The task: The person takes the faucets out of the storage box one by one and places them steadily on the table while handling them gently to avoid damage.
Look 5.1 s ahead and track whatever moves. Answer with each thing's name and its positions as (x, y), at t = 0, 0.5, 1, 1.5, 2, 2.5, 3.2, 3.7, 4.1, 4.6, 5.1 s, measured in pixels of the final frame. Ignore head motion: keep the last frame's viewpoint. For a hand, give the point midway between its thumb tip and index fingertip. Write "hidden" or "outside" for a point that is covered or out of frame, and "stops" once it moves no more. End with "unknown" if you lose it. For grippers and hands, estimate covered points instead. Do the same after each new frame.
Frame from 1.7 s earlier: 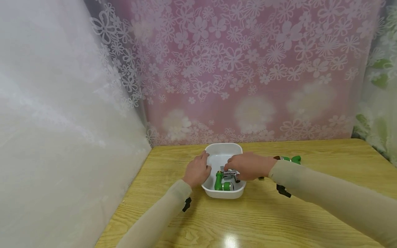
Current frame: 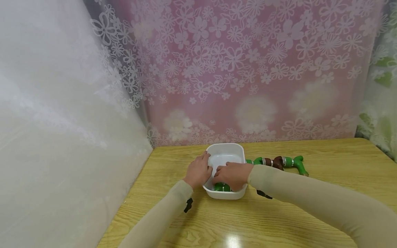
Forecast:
green faucet: (221, 187) (218, 186) (220, 180) (228, 172) (240, 165) (259, 161) (284, 157) (301, 157) (311, 158) (315, 160) (315, 162)
right hand: (226, 186) (223, 184) (224, 180) (234, 174) (245, 169) (263, 163) (286, 160) (304, 160) (313, 162) (318, 165) (318, 165)

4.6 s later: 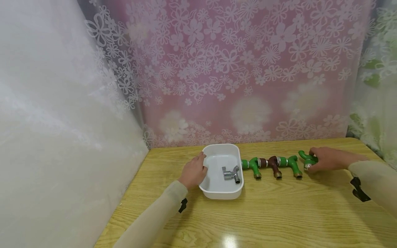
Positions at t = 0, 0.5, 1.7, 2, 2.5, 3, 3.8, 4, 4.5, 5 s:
right hand: (311, 164) (311, 164) (313, 162) (312, 163) (310, 163) (311, 164) (311, 164) (309, 162) (292, 161) (273, 162)

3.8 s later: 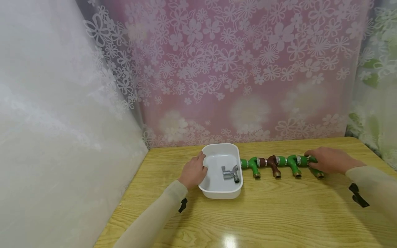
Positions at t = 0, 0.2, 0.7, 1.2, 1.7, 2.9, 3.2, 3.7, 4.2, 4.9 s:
right hand: (309, 161) (307, 160) (290, 159) (272, 160) (257, 162) (230, 166) (227, 167) (224, 170) (227, 175) (229, 175)

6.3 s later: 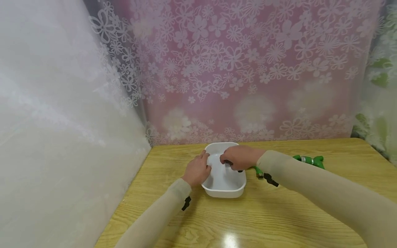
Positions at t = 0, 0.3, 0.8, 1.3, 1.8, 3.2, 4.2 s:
silver metal faucet: (233, 165) (237, 163) (253, 157) (273, 157) (290, 157) (330, 162) (339, 166)
right hand: (230, 166) (235, 164) (251, 160) (270, 160) (288, 160) (323, 164) (334, 166)

